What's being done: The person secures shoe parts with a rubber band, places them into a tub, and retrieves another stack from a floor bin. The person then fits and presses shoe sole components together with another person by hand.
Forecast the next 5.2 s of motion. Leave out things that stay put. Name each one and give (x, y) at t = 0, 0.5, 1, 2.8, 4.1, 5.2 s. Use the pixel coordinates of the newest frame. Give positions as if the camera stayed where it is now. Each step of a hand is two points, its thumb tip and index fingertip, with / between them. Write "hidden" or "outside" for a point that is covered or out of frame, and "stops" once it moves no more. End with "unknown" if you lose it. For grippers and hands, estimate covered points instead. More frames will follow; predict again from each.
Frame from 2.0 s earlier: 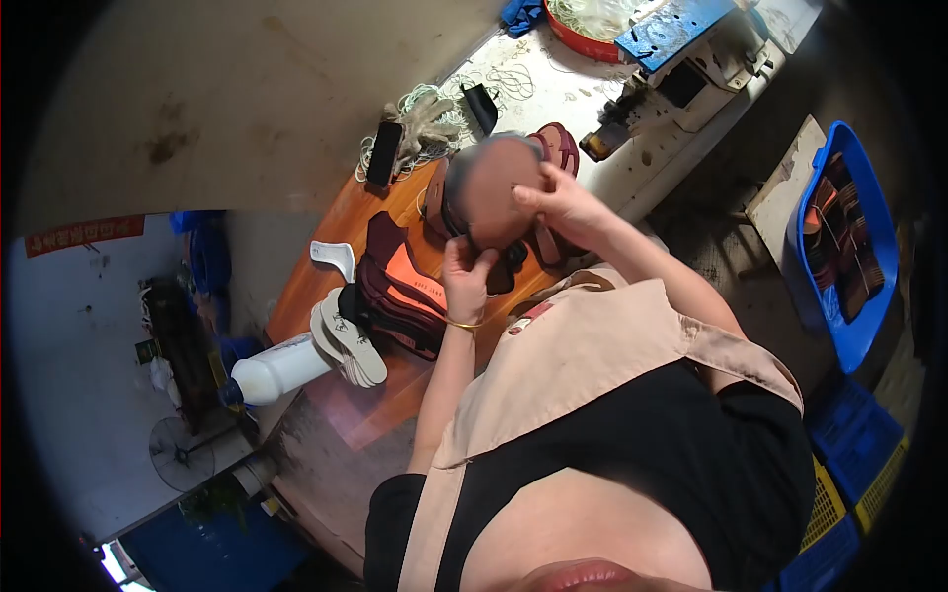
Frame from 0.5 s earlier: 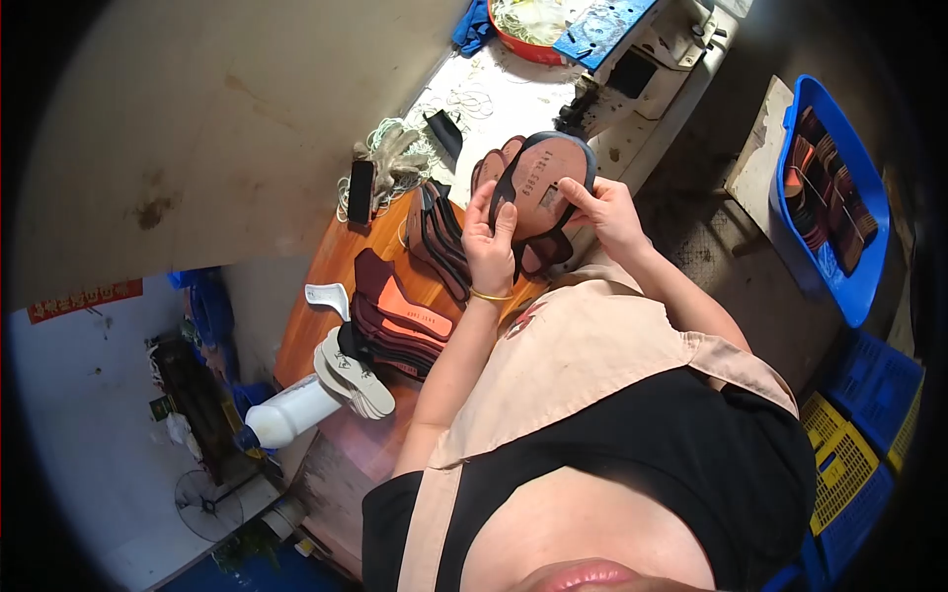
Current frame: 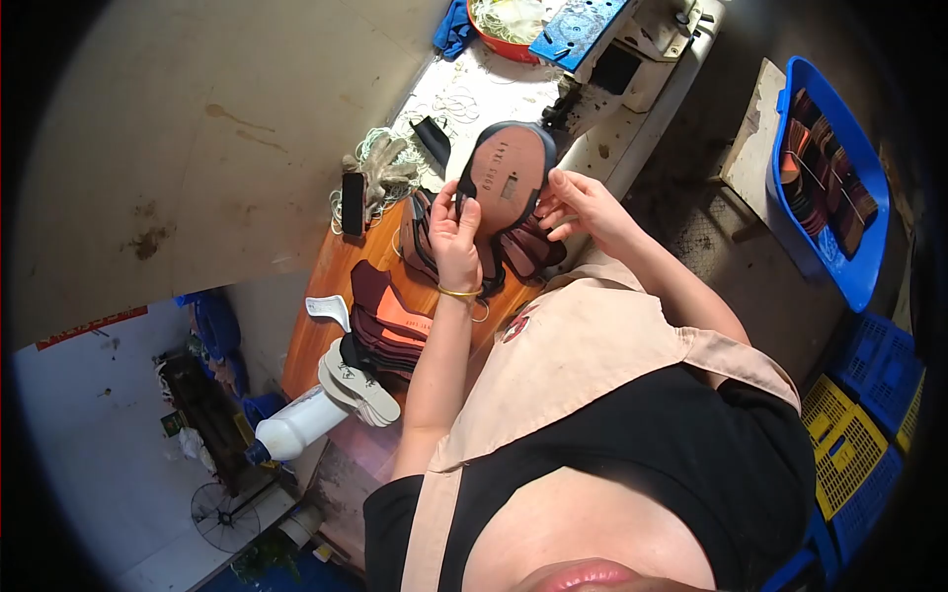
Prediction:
brown insole with black edging: (504, 185) (526, 193) (533, 165) (462, 257) stops
brown insole with black edging: hidden hidden hidden (414, 260) (405, 238) (327, 355)
left hand: (471, 202)/(457, 181) (496, 205)/(493, 178) (514, 147)/(492, 129) (483, 294)/(469, 288) (417, 260)/(404, 264) (355, 372)/(328, 366)
right hand: (552, 173)/(540, 194) (570, 177)/(556, 183) (566, 164)/(555, 172) (824, 504)/(836, 493) (517, 288)/(509, 263) (401, 223)/(388, 222)

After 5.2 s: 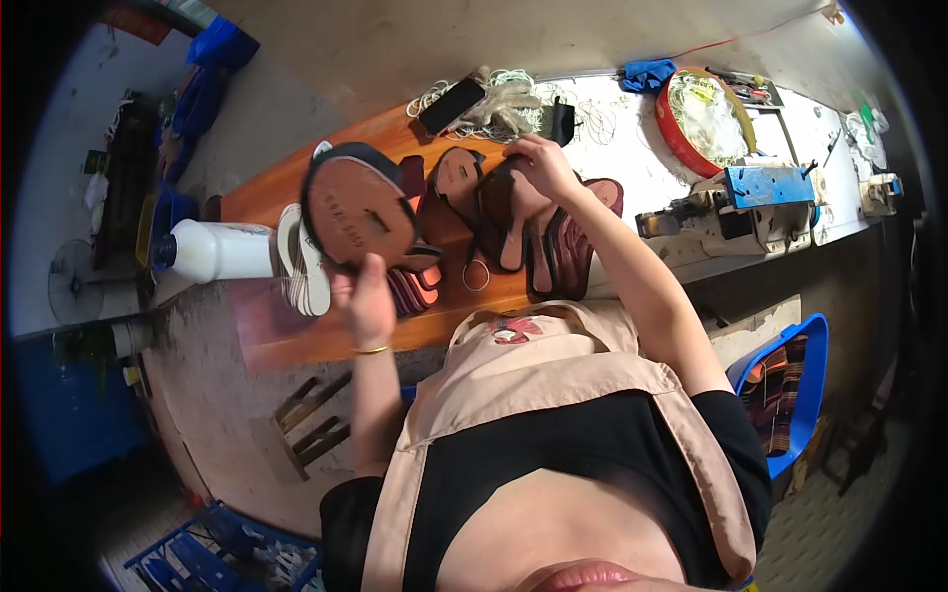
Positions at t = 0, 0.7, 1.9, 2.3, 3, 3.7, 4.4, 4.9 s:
brown insole with black edging: (360, 215) (536, 197) (618, 215) (622, 248) (586, 226) (565, 218) (550, 262) (550, 262)
brown insole with black edging: (459, 189) (459, 189) (459, 189) (459, 189) (459, 189) (475, 175) (488, 197) (543, 185)
orange and brown insole with black edging: (507, 212) (427, 187) (427, 187) (427, 187) (427, 187) (427, 187) (416, 187) (431, 178)
left hand: (383, 255)/(354, 227) (478, 189)/(477, 184) (616, 205)/(604, 164) (647, 254)/(631, 226) (591, 231)/(588, 217) (453, 158)/(455, 176) (456, 209)/(451, 192) (466, 178)/(440, 161)
right hand: (510, 165)/(501, 153) (557, 201)/(556, 186) (660, 232)/(641, 236) (667, 239)/(651, 256) (624, 225)/(599, 235) (589, 220)/(603, 213) (503, 173)/(502, 165) (571, 193)/(579, 164)

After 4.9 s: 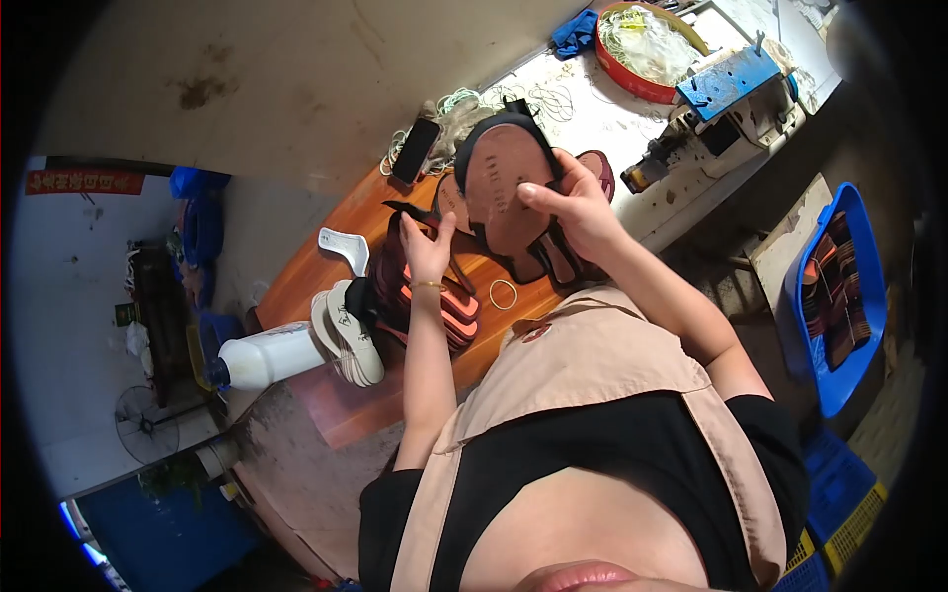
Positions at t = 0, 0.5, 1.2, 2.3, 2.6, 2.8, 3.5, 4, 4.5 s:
brown insole with black edging: (508, 192) (546, 208) (557, 203) (568, 175) (550, 187) (558, 200) (664, 210) (658, 171) (667, 192)
left hand: (449, 213)/(422, 207) (506, 226)/(507, 213) (475, 202)/(483, 195) (545, 213)/(533, 193) (497, 196)/(512, 199) (508, 206)/(523, 205) (626, 198)/(611, 168) (609, 161)/(593, 134) (614, 185)/(597, 175)
right hand: (526, 191)/(525, 159) (572, 192)/(550, 161) (585, 180)/(566, 158) (578, 164)/(586, 148) (571, 175)/(568, 153) (589, 181)/(571, 186) (661, 222)/(645, 219) (650, 186)/(633, 202) (652, 171)/(645, 197)

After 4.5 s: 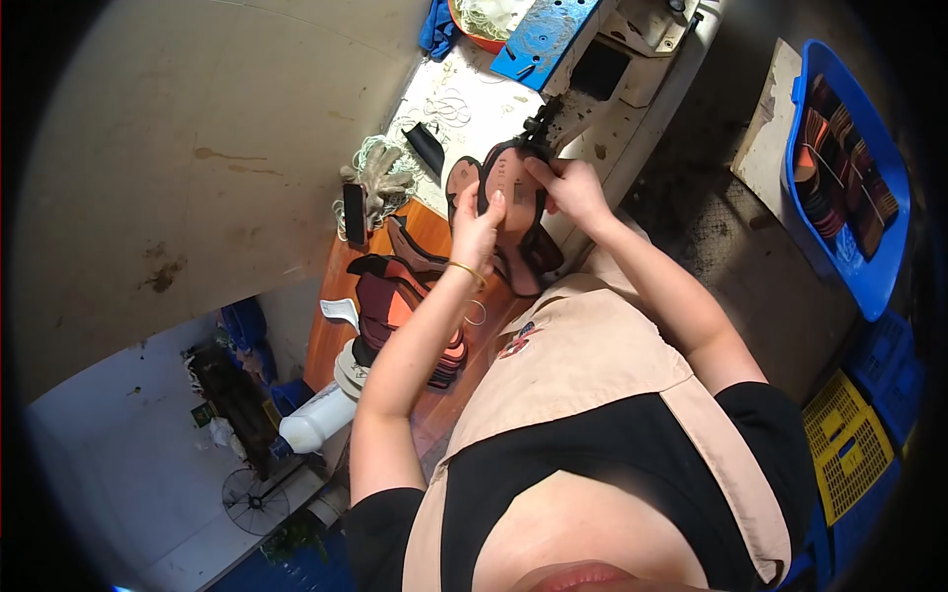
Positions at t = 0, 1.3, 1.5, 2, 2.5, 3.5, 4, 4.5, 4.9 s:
brown insole with black edging: (514, 207) (417, 259) (366, 283) stops
brown insole with black edging: (416, 255) (383, 267) (350, 304) (304, 404) (297, 407) (309, 406) (280, 435) (284, 437) (270, 462)
left hand: (502, 192)/(490, 183) (433, 242)/(423, 259) (444, 278)/(414, 274) (398, 279)/(404, 276) (404, 291)/(407, 271) (421, 307)/(412, 281) (402, 322)/(392, 297) (414, 320)/(402, 297) (400, 339)/(399, 314)
right hand: (530, 162)/(543, 186) (496, 253)/(495, 227) (443, 266)/(447, 236) (439, 260)/(441, 238) (437, 257)/(437, 237) (440, 230)/(440, 231) (419, 265)/(421, 258) (430, 244)/(430, 248) (418, 291)/(424, 285)

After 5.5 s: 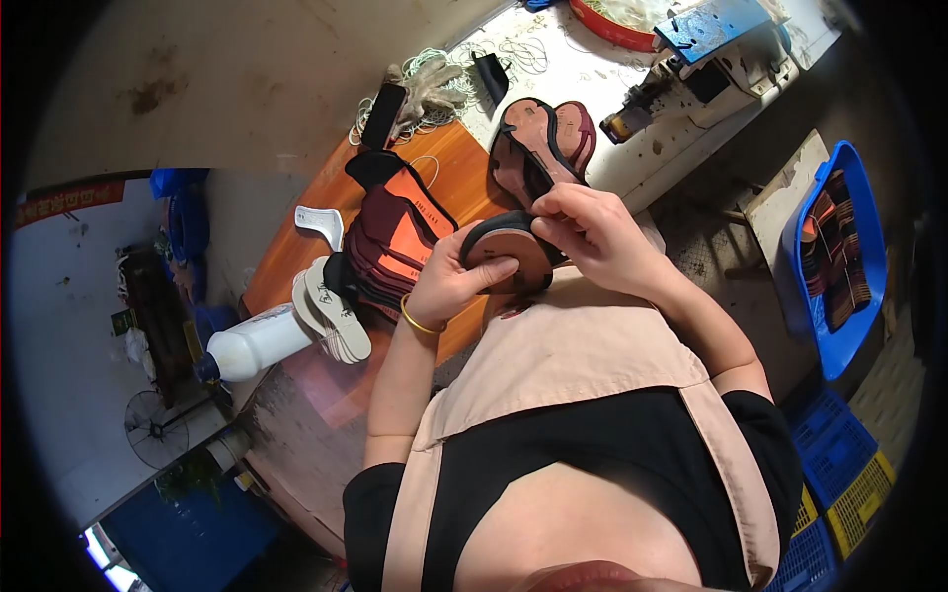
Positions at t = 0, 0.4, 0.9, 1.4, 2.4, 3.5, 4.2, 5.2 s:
brown insole with black edging: (507, 256) (504, 250) (495, 248) (504, 254) (493, 239) (633, 152) (603, 123) (619, 161)
left hand: (513, 264)/(517, 230) (509, 256)/(512, 227) (502, 247)/(506, 219) (516, 264)/(518, 233) (494, 234)/(487, 195) (596, 142)/(590, 134) (564, 114)/(556, 94) (610, 162)/(583, 154)
right hand: (539, 229)/(544, 217) (553, 209)/(558, 204) (544, 220)/(542, 208) (558, 224)/(552, 215) (573, 172)/(570, 179) (651, 167)/(641, 165) (627, 129)/(615, 148) (638, 133)/(616, 160)

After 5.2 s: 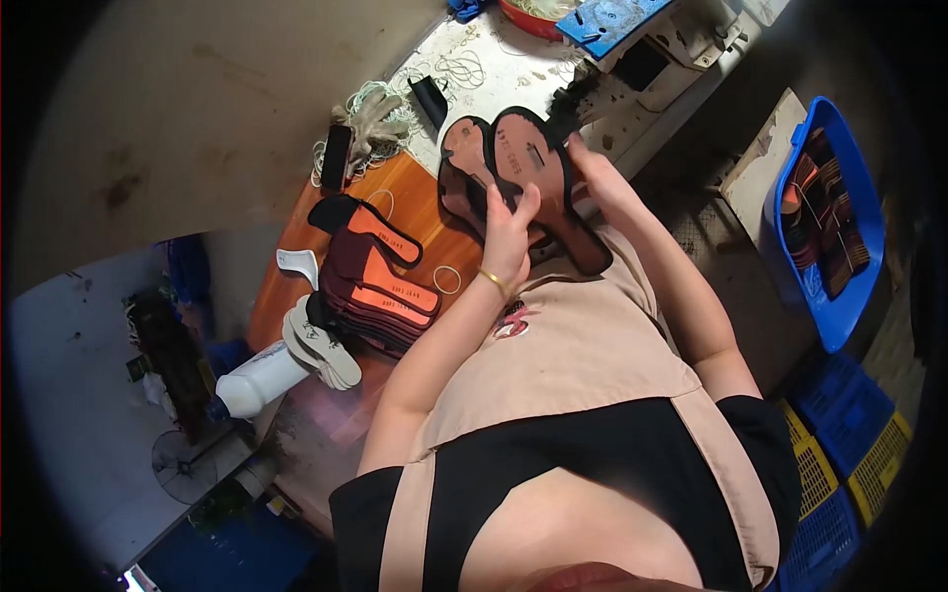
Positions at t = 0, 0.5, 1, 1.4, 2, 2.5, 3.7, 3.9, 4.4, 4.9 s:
brown insole with black edging: (539, 181) (456, 185) (394, 192) (394, 192) (394, 192) (394, 192) (394, 192) (394, 192) (394, 192) hidden
orange and brown insole with black edging: (367, 226) (364, 225) (408, 221) (432, 218) (448, 188) (441, 211) (522, 148) (519, 161) (540, 157) (476, 205)
left hand: (531, 182)/(513, 173) (394, 220)/(373, 227) (401, 274)/(400, 247) (395, 246)/(397, 228) (430, 246)/(431, 240) (410, 240)/(420, 214) (496, 156)/(477, 123) (509, 167)/(485, 136) (546, 157)/(509, 159) (439, 214)/(457, 199)
right hand: (561, 144)/(546, 174) (470, 166)/(483, 153) (416, 198)/(419, 182) (451, 210)/(441, 181) (459, 193)/(458, 169) (475, 175)/(474, 172) (551, 141)/(544, 160) (554, 134)/(550, 155) (567, 142)/(557, 160) (482, 155)/(493, 178)

